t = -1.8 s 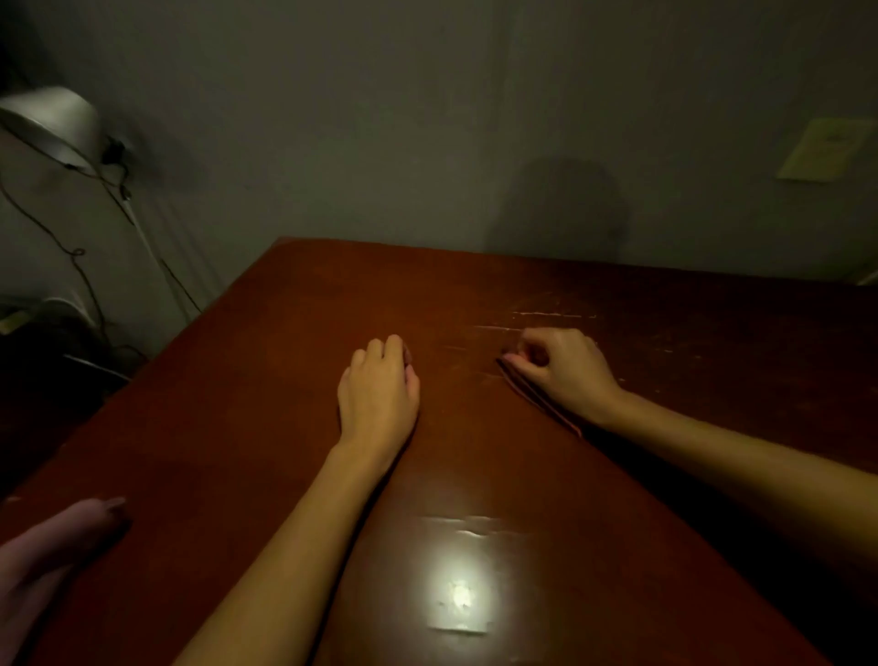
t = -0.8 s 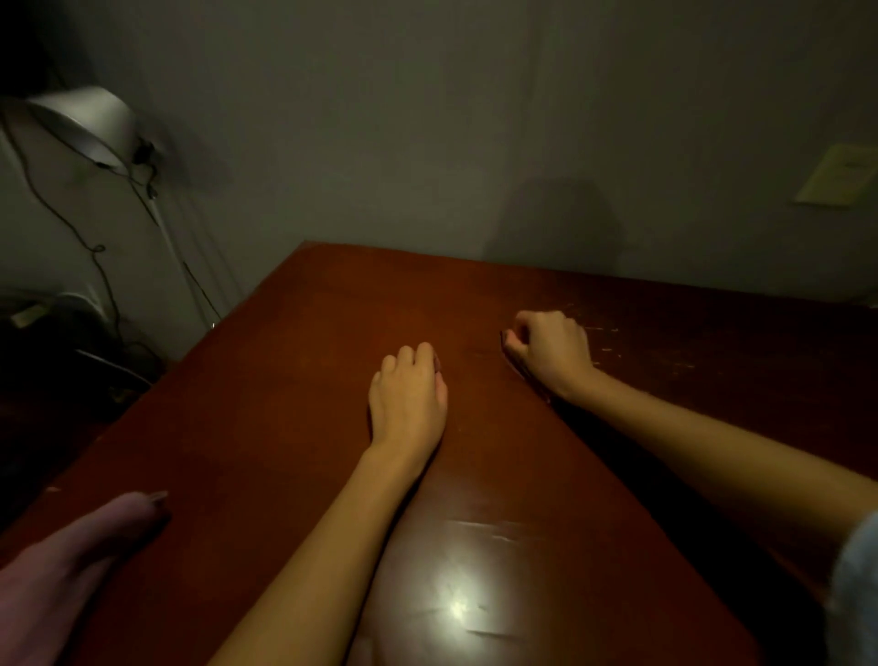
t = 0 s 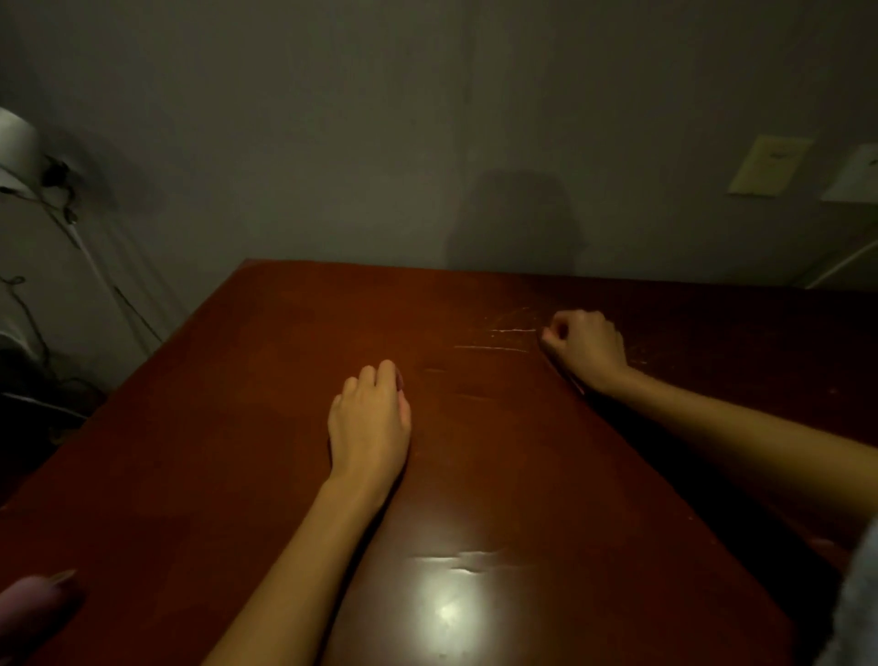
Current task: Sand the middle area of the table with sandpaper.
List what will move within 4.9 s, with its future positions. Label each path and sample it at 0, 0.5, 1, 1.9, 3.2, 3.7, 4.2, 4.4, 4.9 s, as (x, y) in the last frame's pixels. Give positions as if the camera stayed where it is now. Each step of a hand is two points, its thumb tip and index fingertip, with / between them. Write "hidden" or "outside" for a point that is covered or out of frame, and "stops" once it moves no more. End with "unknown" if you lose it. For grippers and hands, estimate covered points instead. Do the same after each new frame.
reddish-brown sandpaper sheet: (564, 371) (542, 376) (517, 353) (461, 366) (549, 363) (485, 382) (488, 354) (519, 365) (373, 564)
left hand: (398, 389)/(396, 382) (401, 384)/(399, 378) (396, 386)/(395, 380) (400, 384)/(399, 378) (402, 391)/(400, 386) (401, 395)/(399, 391) (408, 387)/(408, 381) (384, 373)/(388, 369) (276, 414)/(278, 409)
right hand: (545, 329)/(549, 340) (522, 333)/(527, 343) (503, 315)/(510, 325) (451, 321)/(459, 333) (530, 319)/(536, 329) (466, 336)/(473, 346) (474, 310)/(482, 319) (498, 326)/(507, 336) (296, 539)/(311, 528)

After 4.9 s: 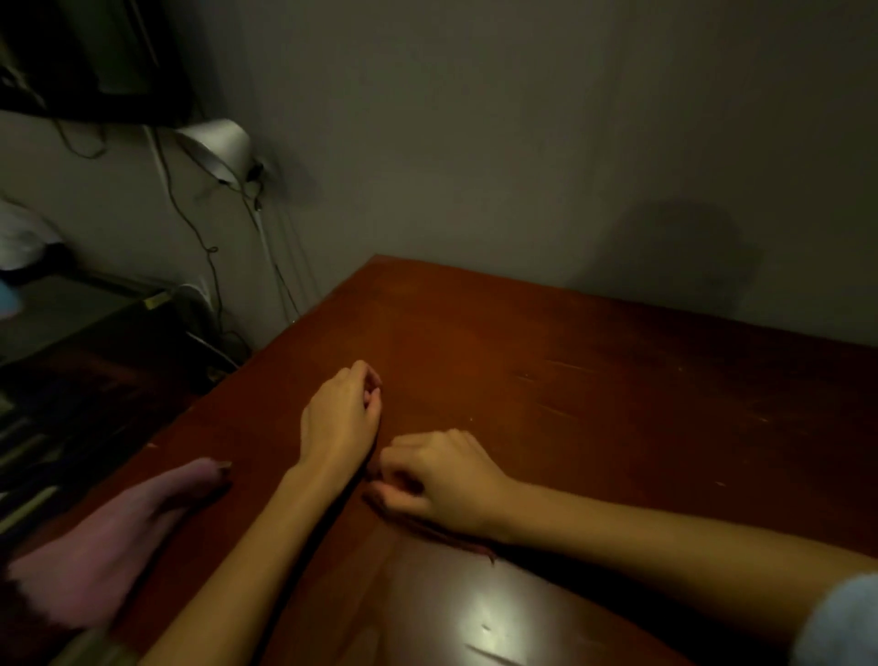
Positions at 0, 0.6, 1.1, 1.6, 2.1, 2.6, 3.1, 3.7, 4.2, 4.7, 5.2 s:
reddish-brown sandpaper sheet: (432, 529) (521, 406) (596, 383) (630, 348) (594, 335) (606, 323) (599, 375) (592, 305) (502, 312) (643, 334) (577, 329)
left hand: (375, 384)/(377, 380) (393, 386)/(394, 381) (514, 359)/(509, 360) (551, 338)/(539, 353) (549, 350)/(541, 357) (552, 334)/(544, 345) (546, 349)/(539, 356) (539, 336)/(536, 349) (538, 336)/(533, 345) (542, 333)/(538, 348) (539, 340)/(533, 355)
right hand: (375, 487)/(387, 483) (489, 370)/(500, 377) (567, 347)/(577, 355) (606, 319)/(622, 327) (570, 319)/(590, 323) (584, 295)/(594, 303) (566, 350)/(589, 356) (583, 279)/(593, 288) (482, 289)/(492, 295) (634, 300)/(640, 312) (559, 296)/(566, 302)

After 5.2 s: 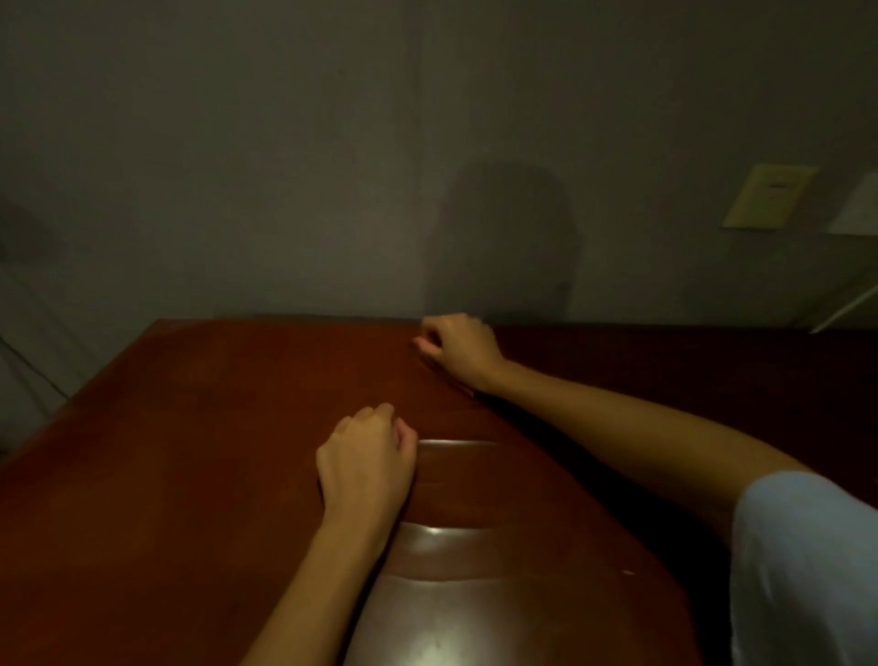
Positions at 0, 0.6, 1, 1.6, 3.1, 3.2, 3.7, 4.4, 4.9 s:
reddish-brown sandpaper sheet: (446, 373) (516, 523) (561, 370) (595, 422) (649, 382) (635, 360) (591, 434) (633, 564) (643, 457)
left hand: (397, 414)/(391, 439) (395, 417)/(389, 443) (400, 421)/(394, 451) (402, 417)/(396, 447) (404, 417)/(396, 447) (404, 415)/(397, 444) (400, 415)/(393, 445) (445, 503)/(430, 525) (443, 525)/(429, 564)
right hand: (417, 338)/(428, 343) (461, 479)/(484, 482) (527, 342)/(542, 351) (553, 383)/(571, 390) (621, 340)/(635, 356) (617, 322)/(628, 341) (547, 404)/(575, 408) (557, 515)/(595, 522) (598, 405)/(617, 419)

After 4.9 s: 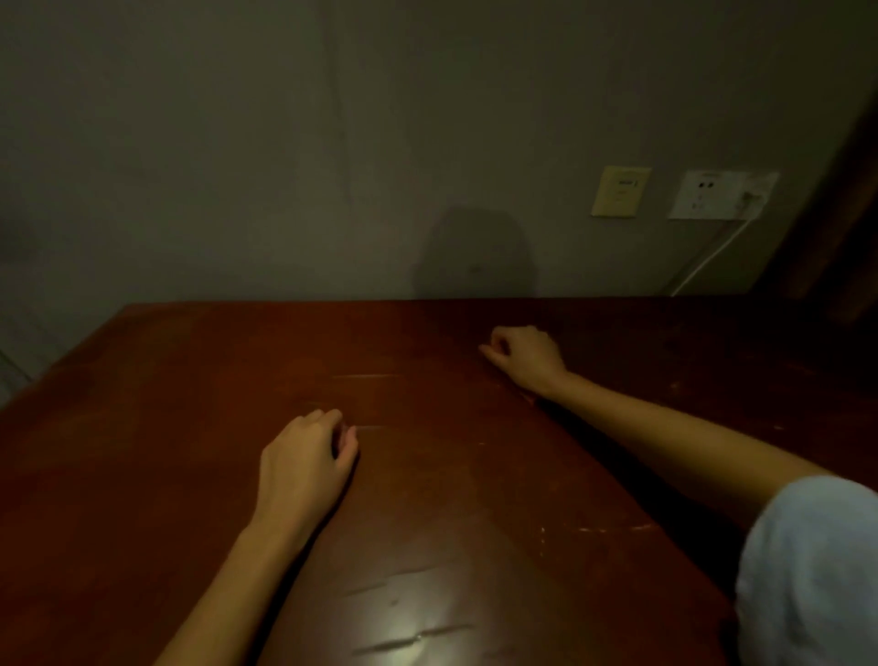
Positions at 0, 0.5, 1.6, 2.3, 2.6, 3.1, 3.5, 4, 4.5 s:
reddish-brown sandpaper sheet: (514, 384) (548, 392) (442, 536) (401, 655) (462, 454) (392, 578) (325, 546) (404, 530) (470, 663)
left hand: (351, 425)/(338, 448) (354, 426)/(339, 450) (304, 417)/(303, 412) (231, 562)/(195, 632) (224, 568)/(190, 643) (221, 563)/(186, 629) (212, 559)/(192, 613) (201, 567)/(182, 624) (195, 571)/(183, 623)
right hand: (481, 349)/(496, 359) (518, 353)/(535, 366) (389, 510)/(408, 510) (330, 628)/(363, 617) (429, 411)/(448, 422) (342, 541)/(359, 561) (264, 506)/(293, 514) (356, 480)/(381, 489) (407, 590)/(423, 617)

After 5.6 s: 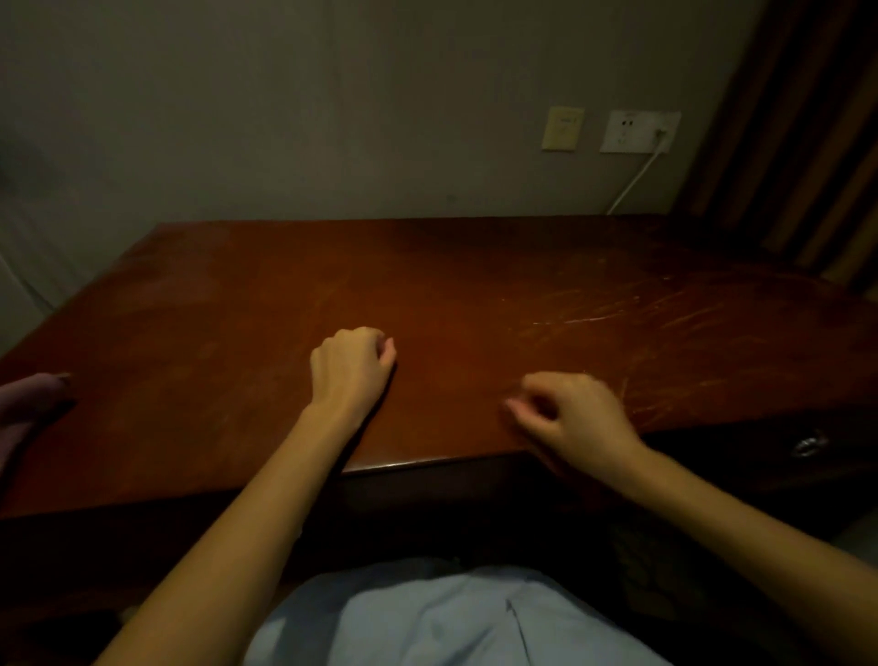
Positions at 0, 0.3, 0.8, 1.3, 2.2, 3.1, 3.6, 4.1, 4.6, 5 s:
reddish-brown sandpaper sheet: (556, 457) (534, 415) (632, 438) (466, 409) (582, 444) (438, 382) (492, 407) (557, 349) (536, 328) (479, 366)
left hand: (391, 333)/(384, 360) (393, 334)/(387, 362) (395, 337)/(386, 362) (389, 332)/(382, 358) (392, 334)/(384, 362) (392, 340)/(383, 368) (400, 340)/(388, 365) (408, 312)/(398, 342) (419, 302)/(411, 326) (431, 283)/(423, 308)
right hand: (506, 400)/(511, 410) (494, 354)/(502, 363) (611, 374)/(621, 393) (437, 353)/(440, 354) (557, 369)/(564, 376) (407, 331)/(416, 334) (456, 347)/(461, 354) (540, 301)/(551, 313) (514, 287)/(521, 295) (451, 315)/(456, 317)

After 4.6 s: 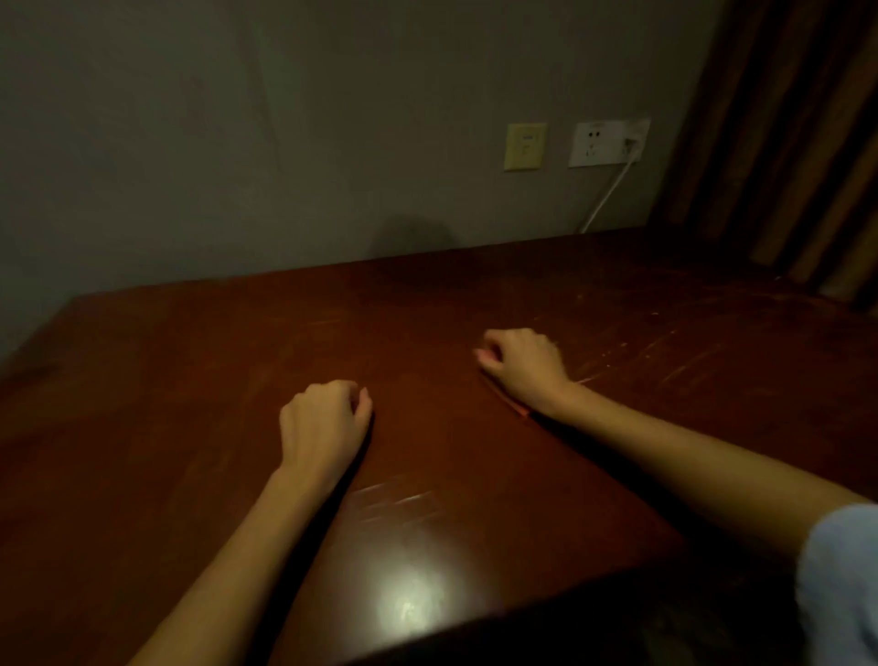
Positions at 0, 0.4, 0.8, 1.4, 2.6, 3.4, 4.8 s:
reddish-brown sandpaper sheet: (506, 394) (439, 459) (550, 403) (494, 340) (443, 359) (437, 323) (430, 312)
left hand: (363, 382)/(356, 414) (378, 355)/(370, 386) (377, 358)/(371, 386) (340, 356)/(334, 389) (399, 293)/(395, 313) stops
right hand: (477, 348)/(485, 355) (401, 399)/(409, 397) (521, 348)/(532, 355) (476, 303)/(487, 313) (411, 320)/(417, 323) (410, 288)/(420, 294) (396, 288)/(408, 288)

